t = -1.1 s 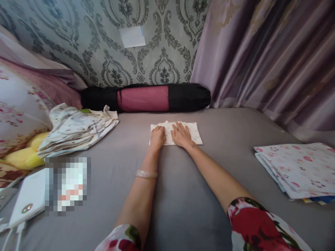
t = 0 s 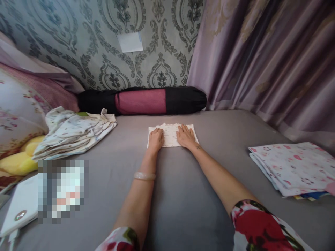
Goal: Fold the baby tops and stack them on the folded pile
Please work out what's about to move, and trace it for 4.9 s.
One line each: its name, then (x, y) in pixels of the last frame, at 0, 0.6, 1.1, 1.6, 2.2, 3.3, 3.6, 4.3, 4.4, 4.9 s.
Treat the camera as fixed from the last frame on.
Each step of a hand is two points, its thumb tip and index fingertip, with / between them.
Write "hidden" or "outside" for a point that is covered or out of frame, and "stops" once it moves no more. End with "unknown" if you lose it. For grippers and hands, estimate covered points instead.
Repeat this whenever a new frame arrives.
white baby top with faint pastel print: (172, 136) (172, 136) (175, 136) (173, 136) (175, 135) (181, 159) (181, 165) stops
left hand: (162, 134)/(165, 133) (163, 133)/(162, 130) (157, 130)/(159, 130) (154, 131)/(157, 128) (154, 128)/(156, 126) (149, 160)/(155, 157) (146, 169)/(156, 167) (173, 152)/(174, 146) (173, 151)/(173, 145) (169, 150)/(167, 144)

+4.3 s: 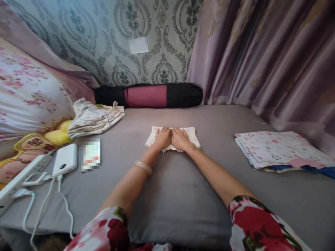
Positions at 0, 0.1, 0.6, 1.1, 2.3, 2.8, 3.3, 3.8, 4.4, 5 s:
left hand: (170, 135)/(172, 131) (170, 135)/(171, 131) (167, 133)/(166, 130) (161, 135)/(159, 130) (164, 134)/(162, 130) (173, 137)/(171, 132) (163, 136)/(163, 131) (155, 136)/(157, 131) (151, 135)/(154, 134) (149, 135)/(153, 134)
right hand: (172, 136)/(171, 130) (172, 136)/(171, 130) (177, 134)/(177, 129) (186, 134)/(188, 129) (182, 135)/(185, 129) (176, 135)/(178, 130) (173, 135)/(175, 129) (167, 136)/(170, 130) (159, 135)/(163, 129) (157, 134)/(159, 128)

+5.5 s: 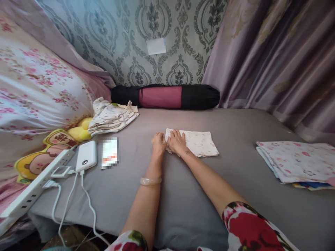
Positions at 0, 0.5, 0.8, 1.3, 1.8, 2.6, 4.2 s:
left hand: (161, 138)/(165, 135) (161, 137)/(160, 131) (161, 137)/(161, 132) (167, 141)/(173, 136) (173, 140)/(173, 136) (174, 141)/(173, 136) (167, 137)/(164, 138)
right hand: (169, 137)/(171, 131) (164, 137)/(165, 131) (165, 136)/(165, 130) (174, 138)/(175, 132) (178, 137)/(179, 131) (192, 138)/(193, 131) (209, 139)/(209, 138)

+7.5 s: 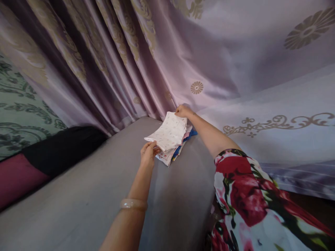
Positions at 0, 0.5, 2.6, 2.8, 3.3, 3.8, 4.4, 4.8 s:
left hand: (158, 139)/(154, 143) (160, 147)/(155, 148) (56, 231)/(51, 226) (57, 230)/(52, 225) (55, 230)/(51, 224) (53, 231)/(49, 226) outside unknown
right hand: (176, 115)/(175, 115) (177, 118)/(177, 118) (161, 135)/(162, 132) (155, 141)/(156, 136) (153, 147)/(154, 141) (121, 178)/(119, 164) outside/(59, 236) outside/(57, 238)

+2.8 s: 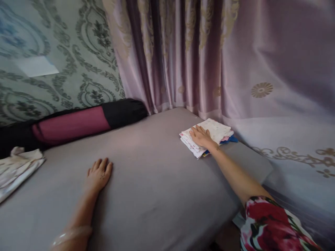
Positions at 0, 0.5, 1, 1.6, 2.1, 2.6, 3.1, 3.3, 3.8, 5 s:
white long-sleeved baby top with dark print: (16, 169) (16, 169) (16, 169) (16, 169) (16, 169) outside outside outside (11, 181) (121, 148)
left hand: (110, 163)/(107, 159) (110, 163)/(107, 158) (109, 162)/(106, 158) (81, 168)/(87, 165) outside outside outside outside (13, 157)/(17, 159) (92, 156)/(89, 150)
right hand: (191, 132)/(192, 128) (188, 136)/(188, 132) (154, 150)/(154, 139) (107, 179)/(110, 168) (106, 179)/(109, 168) (107, 179)/(109, 168) (106, 179)/(108, 169) (106, 179)/(108, 169) (106, 179)/(107, 170) (126, 136)/(126, 133)

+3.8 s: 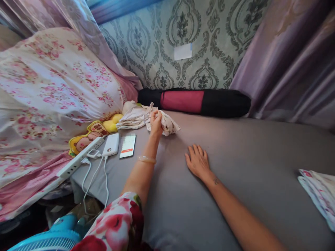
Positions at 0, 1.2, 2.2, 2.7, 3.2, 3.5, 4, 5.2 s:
white long-sleeved baby top with dark print: (164, 124) (209, 137) (202, 145) (216, 145) (220, 141) (220, 142) (219, 144) (206, 142)
left hand: (161, 110)/(159, 111) (195, 133)/(195, 127) (200, 134)/(200, 133) (208, 150)/(203, 155) (204, 144)/(201, 141) (202, 141)/(200, 138) (197, 139)/(199, 137) (191, 103)/(187, 109)
right hand: (188, 154)/(188, 147) (234, 133)/(233, 130) (213, 136)/(209, 136) (236, 132)/(235, 133) (242, 129)/(241, 130) (231, 128)/(231, 130) (235, 127)/(235, 129) (264, 113)/(257, 118)

